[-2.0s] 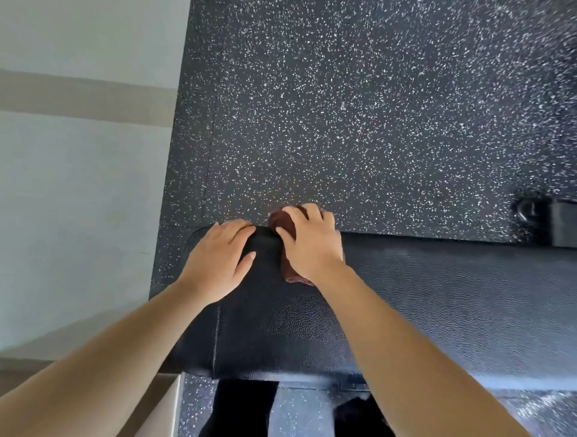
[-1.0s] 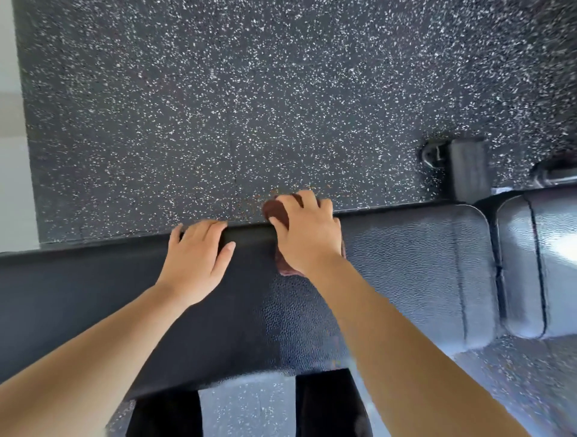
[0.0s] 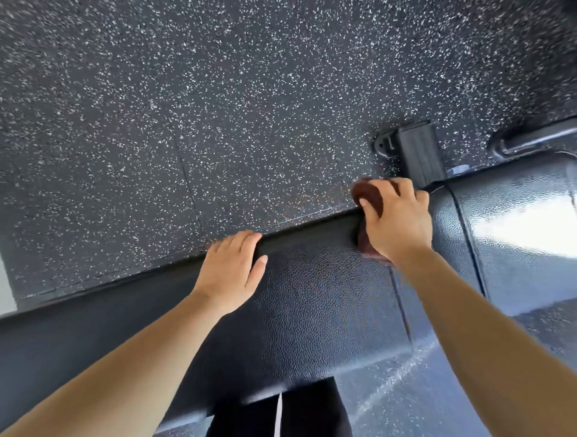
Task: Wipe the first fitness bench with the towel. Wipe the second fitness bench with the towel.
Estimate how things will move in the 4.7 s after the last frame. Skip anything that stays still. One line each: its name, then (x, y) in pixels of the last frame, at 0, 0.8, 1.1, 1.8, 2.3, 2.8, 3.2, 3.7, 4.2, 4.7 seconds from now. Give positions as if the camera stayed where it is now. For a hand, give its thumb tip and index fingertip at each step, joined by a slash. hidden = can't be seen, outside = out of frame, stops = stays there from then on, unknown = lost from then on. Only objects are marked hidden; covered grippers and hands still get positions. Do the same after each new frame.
brown towel: (378, 220) (438, 199) (499, 182) (566, 256) outside hidden hidden hidden hidden hidden
left hand: (263, 254)/(256, 237) (387, 215)/(369, 205) (438, 205)/(412, 196) (495, 229)/(462, 204) unknown
right hand: (364, 201)/(373, 183) (422, 182)/(422, 164) (490, 160)/(491, 143) (562, 238)/(558, 213) outside unknown

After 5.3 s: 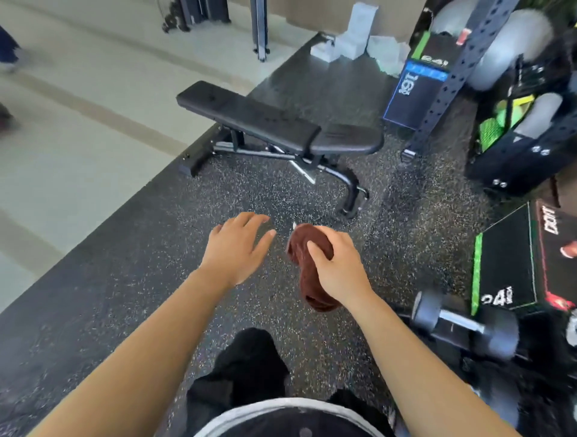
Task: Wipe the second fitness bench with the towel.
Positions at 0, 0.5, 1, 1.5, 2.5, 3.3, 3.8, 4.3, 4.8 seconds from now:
brown towel: (314, 267) (314, 131) (335, 108) (336, 104) (352, 141) (367, 134) (352, 141) (338, 140) (325, 140)
left hand: (271, 231)/(266, 218) (296, 105)/(296, 103) (319, 83)/(318, 86) (329, 84)/(329, 88) (347, 135)/(352, 130) (346, 134)/(351, 129) (336, 135)/(340, 130) (320, 136)/(326, 132) (310, 135)/(314, 130)
right hand: (310, 240)/(314, 224) (317, 112)/(321, 108) (338, 95)/(341, 95) (339, 96)/(344, 97) (350, 135)/(358, 131) (367, 123)/(375, 121) (351, 130)/(358, 128) (333, 132)/(341, 129) (321, 133)/(327, 129)

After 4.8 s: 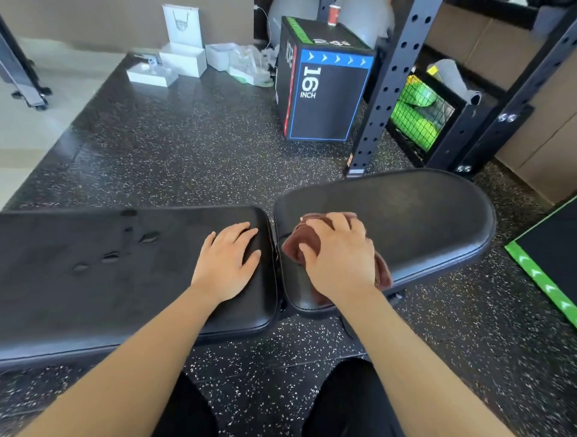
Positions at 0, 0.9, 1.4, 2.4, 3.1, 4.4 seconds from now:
brown towel: (327, 255) (291, 215) (312, 278) (414, 235) (295, 274) (235, 238)
left hand: (256, 249)/(255, 227) (246, 248)/(252, 232) (247, 250)/(252, 235) (322, 248)/(321, 224) (220, 269)/(223, 246) (192, 267)/(193, 244)
right hand: (303, 243)/(309, 219) (269, 203)/(274, 186) (295, 269)/(297, 243) (420, 222)/(429, 203) (273, 254)/(278, 236) (218, 223)/(228, 202)

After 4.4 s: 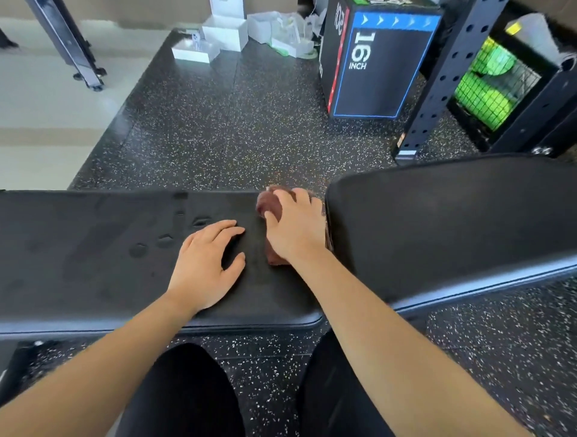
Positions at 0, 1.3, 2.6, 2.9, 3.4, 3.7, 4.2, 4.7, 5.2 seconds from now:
brown towel: (284, 226) (251, 311) (221, 290) (217, 293) (216, 261) (211, 217) (182, 255) (165, 253) (164, 227)
left hand: (242, 255)/(242, 230) (194, 276)/(210, 248) (144, 269)/(156, 243) (146, 269)/(157, 242) (143, 249)/(147, 222) (144, 249)/(146, 221) (99, 242)/(101, 219) stops
right hand: (268, 210)/(278, 188) (240, 303)/(256, 281) (198, 264)/(216, 240) (192, 274)/(208, 246) (192, 237)/(204, 214) (188, 199)/(201, 177) (146, 235)/(163, 209) (133, 241)/(137, 216) (135, 210)/(147, 190)

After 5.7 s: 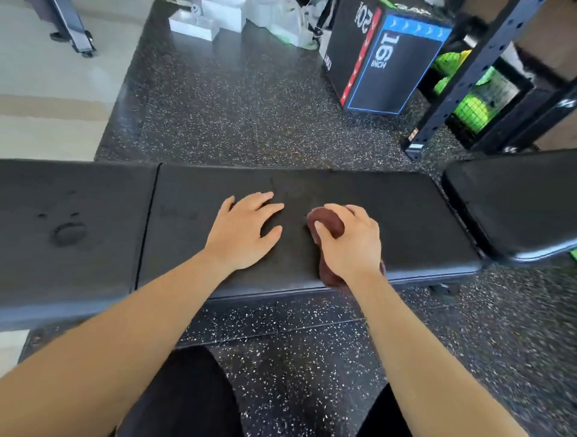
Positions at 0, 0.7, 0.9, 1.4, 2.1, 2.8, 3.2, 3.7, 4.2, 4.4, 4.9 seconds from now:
brown towel: (335, 245) (302, 242) (295, 227) (295, 217) (317, 223) (266, 206) (268, 229) (253, 194) (247, 276) (207, 284) (206, 288)
left hand: (279, 226)/(282, 202) (246, 233)/(241, 202) (246, 232)/(236, 200) (247, 232)/(238, 201) (255, 220)/(248, 193) (230, 219)/(220, 191) (213, 216)/(199, 192) (211, 217)/(198, 192) (179, 251)/(189, 222) (168, 246)/(183, 222) (164, 239)/(181, 220)
right hand: (321, 222)/(325, 206) (284, 214)/(287, 199) (276, 200)/(283, 183) (277, 195)/(283, 174) (312, 197)/(314, 182) (250, 186)/(247, 173) (249, 210)/(248, 188) (238, 177)/(242, 157) (232, 266)/(247, 242) (195, 276)/(210, 251) (193, 287)/(216, 262)

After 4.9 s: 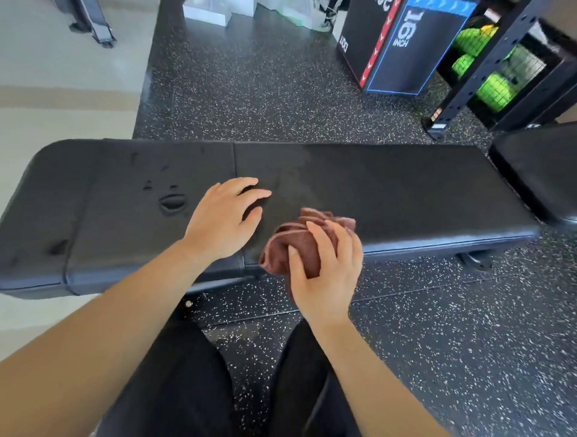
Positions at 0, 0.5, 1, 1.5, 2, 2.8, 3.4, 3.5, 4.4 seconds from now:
brown towel: (304, 248) (291, 232) (288, 234) (274, 195) (268, 185) (260, 179) (286, 162) (285, 165) (243, 246)
left hand: (257, 207)/(267, 190) (218, 209)/(226, 187) (217, 209)/(224, 186) (217, 208)/(225, 186) (218, 207)/(225, 184) (217, 206)/(210, 172) (217, 206)/(210, 173) (217, 206)/(210, 173) (139, 198)/(143, 172)
right hand: (294, 247)/(310, 225) (266, 210)/(278, 189) (268, 213)/(267, 191) (249, 170)/(260, 151) (249, 172)/(246, 156) (241, 164)/(243, 152) (275, 137)/(275, 133) (276, 143)/(276, 136) (237, 247)/(233, 221)

